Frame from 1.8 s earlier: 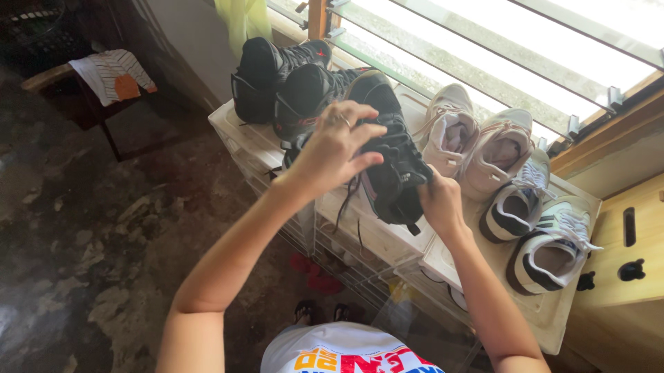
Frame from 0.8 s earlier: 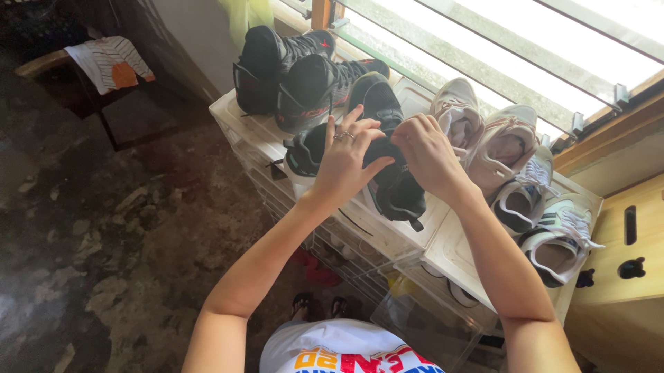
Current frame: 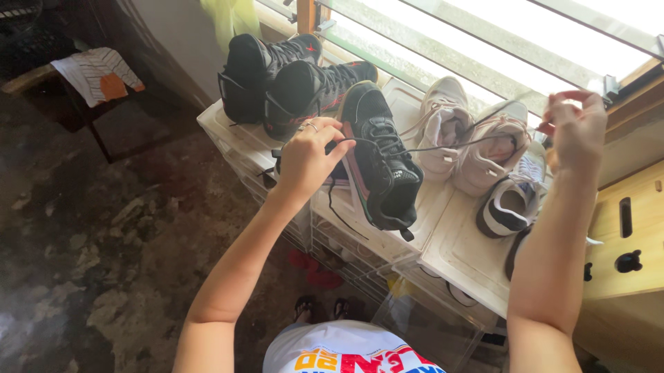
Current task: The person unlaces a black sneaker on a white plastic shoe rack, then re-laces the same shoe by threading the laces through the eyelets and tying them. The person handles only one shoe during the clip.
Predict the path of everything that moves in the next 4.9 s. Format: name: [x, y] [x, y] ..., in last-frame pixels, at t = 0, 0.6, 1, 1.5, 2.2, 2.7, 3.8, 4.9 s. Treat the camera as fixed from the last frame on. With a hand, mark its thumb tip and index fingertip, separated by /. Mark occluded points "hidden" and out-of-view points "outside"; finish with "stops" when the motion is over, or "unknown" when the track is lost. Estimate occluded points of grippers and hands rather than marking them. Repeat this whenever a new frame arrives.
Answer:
black shoelace: [405, 150] [390, 153] [391, 150] [391, 150] [364, 138] [357, 139] [377, 134] [378, 142]
left hand: [351, 144]/[340, 142] [388, 166]/[385, 149] [383, 160]/[383, 152] [382, 160]/[383, 158] [347, 146]/[374, 120] [277, 88]/[324, 87] [359, 173]/[354, 117] [392, 168]/[363, 95]
right hand: [542, 105]/[553, 98] [394, 165]/[396, 159] [395, 159]/[397, 158] [396, 158]/[398, 156] [388, 158]/[394, 156] [392, 158]/[397, 158] [391, 156]/[388, 146] [389, 164]/[378, 147]

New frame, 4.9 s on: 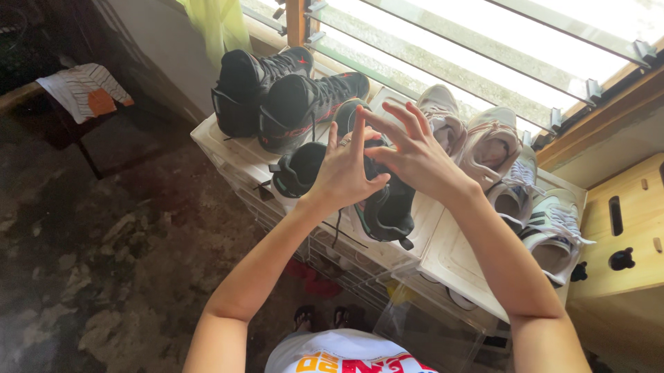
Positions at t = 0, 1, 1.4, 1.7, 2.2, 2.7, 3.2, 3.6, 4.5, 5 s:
black shoelace: [371, 153] [373, 150] [406, 136] [400, 140] [388, 147] [392, 132] [373, 145] [370, 144] [392, 153] [381, 155]
left hand: [386, 177]/[354, 107] [390, 181]/[352, 109] [387, 180]/[352, 108] [388, 182]/[353, 108] [388, 181]/[352, 108] [386, 179]/[353, 105] [397, 177]/[350, 106] [381, 155]/[345, 104] [383, 143]/[385, 142] [387, 144]/[382, 137]
right hand: [384, 174]/[371, 158] [384, 163]/[375, 151] [453, 86]/[451, 90] [422, 144]/[415, 130] [402, 137]/[391, 123] [417, 95]/[410, 89] [385, 163]/[376, 153] [379, 157]/[375, 146] [391, 174]/[411, 168] [397, 169]/[409, 171]

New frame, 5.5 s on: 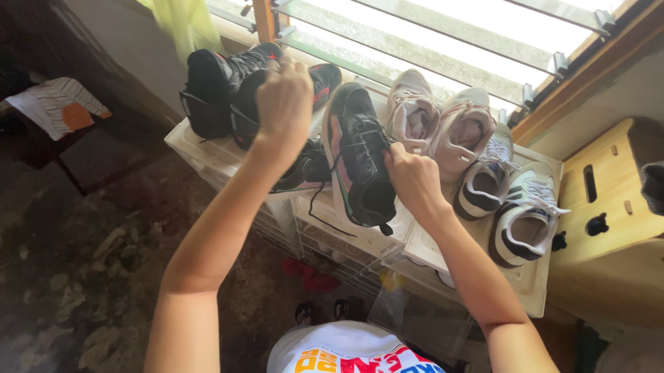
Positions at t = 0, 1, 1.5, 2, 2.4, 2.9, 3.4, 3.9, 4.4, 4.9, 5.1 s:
black sneaker with pink side stripe: [359, 157] [343, 163] [349, 159] [351, 158] [355, 161] [361, 162] stops
black shoelace: [355, 131] [331, 129] [337, 117] [337, 132] [353, 137] [357, 129] [351, 137] [374, 115] [345, 136] [371, 120] [347, 140]
left hand: [315, 78]/[309, 71] [310, 70]/[308, 57] [280, 57]/[279, 46] [248, 89]/[216, 61] [373, 166]/[350, 87] [367, 169]/[333, 89] [370, 168]/[323, 92] [365, 171]/[323, 95] stops
right hand: [385, 154]/[395, 156] [371, 160]/[381, 160] [377, 158]/[389, 161] [377, 154]/[388, 153] [362, 146]/[366, 128] [365, 118]/[370, 116] [353, 146]/[345, 130] [385, 89]/[395, 84] [363, 142]/[354, 136] [394, 94]/[392, 83] [357, 149]/[349, 138]

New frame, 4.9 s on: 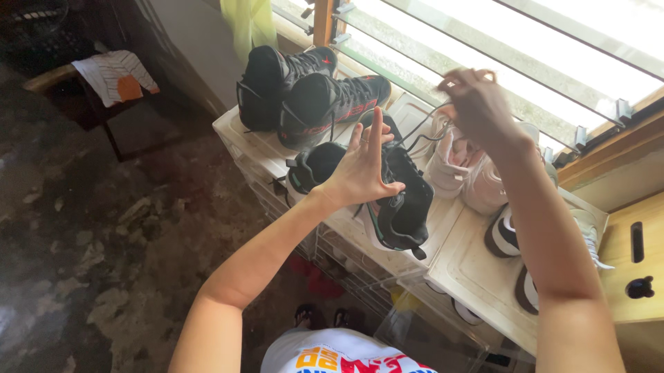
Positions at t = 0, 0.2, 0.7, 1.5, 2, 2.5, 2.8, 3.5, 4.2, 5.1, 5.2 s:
black shoelace: [413, 135] [388, 151] [387, 151] [388, 151] [388, 148] [397, 148] [388, 139] [388, 141] [420, 150] [402, 150] [403, 150]
left hand: [402, 188]/[374, 107] [404, 188]/[375, 107] [402, 184]/[371, 102] [403, 182]/[370, 101] [399, 181]/[370, 100] [403, 181]/[396, 144] [395, 156]/[387, 144] [382, 139]/[378, 140] [433, 120]/[439, 114] [416, 174]/[385, 100] [414, 179]/[388, 102]
right hand: [442, 113]/[441, 102] [397, 162]/[390, 150] [407, 143]/[398, 133] [394, 153]/[384, 143] [398, 148]/[375, 136] [406, 151]/[401, 146] [394, 140]/[393, 135] [383, 153]/[390, 152] [443, 128]/[451, 114] [412, 167]/[414, 158] [408, 165]/[410, 154]

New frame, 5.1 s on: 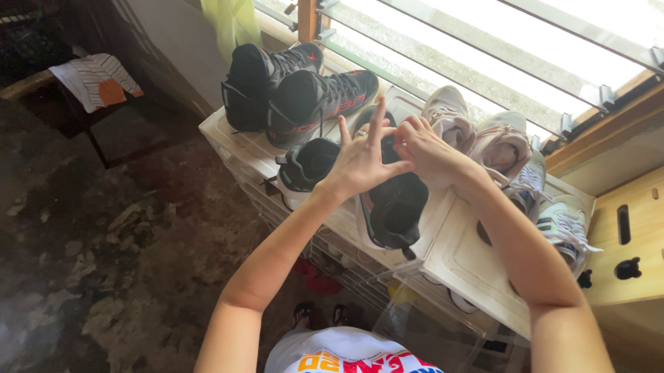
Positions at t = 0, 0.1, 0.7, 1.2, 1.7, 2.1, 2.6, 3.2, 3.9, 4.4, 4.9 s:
black sneaker with pink side stripe: [390, 180] [391, 182] [395, 185] [392, 189] [395, 187] stops
black shoelace: [394, 147] [395, 147] [416, 132] [471, 105] [405, 148] [430, 105] [437, 122] [416, 136] [386, 154] stops
left hand: [409, 170]/[375, 97] [408, 175]/[378, 100] [395, 172]/[368, 104] [395, 175]/[372, 106] [400, 176]/[370, 106] [400, 175]/[371, 107] [407, 175]/[370, 110] [402, 171]/[369, 107] [376, 152]/[384, 141] [382, 158]/[380, 156] [379, 149]/[384, 152]
right hand: [405, 163]/[406, 154] [401, 161]/[402, 150] [436, 117]/[429, 110] [604, 41]/[589, 19] [421, 156]/[402, 140] [472, 68]/[457, 65] [471, 89]/[455, 72] [436, 125]/[422, 121] [387, 169]/[396, 163] [391, 165]/[396, 162] [394, 163]/[393, 157]

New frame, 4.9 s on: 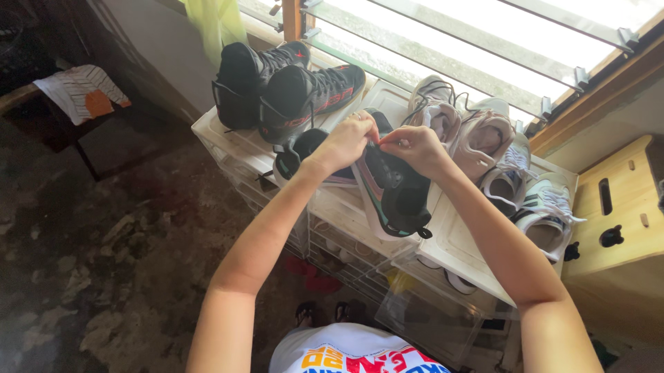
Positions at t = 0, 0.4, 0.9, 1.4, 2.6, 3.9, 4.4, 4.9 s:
black sneaker with pink side stripe: [391, 174] [387, 177] [378, 183] [377, 181] [392, 172] [391, 172] [385, 169] [385, 169]
black shoelace: [378, 143] [374, 145] [369, 149] [366, 134] [395, 131] [399, 110] [492, 32] [472, 39]
left hand: [369, 137]/[375, 139] [366, 146]/[379, 143] [360, 145]/[366, 145] [359, 115]/[367, 119] [391, 133]/[410, 83] [396, 136]/[398, 137] [459, 49]/[465, 55] outside
right hand: [384, 150]/[383, 144] [376, 152]/[384, 150] [370, 154]/[373, 153] [381, 143]/[382, 138] [408, 129]/[409, 129] [412, 101]/[414, 102] unknown

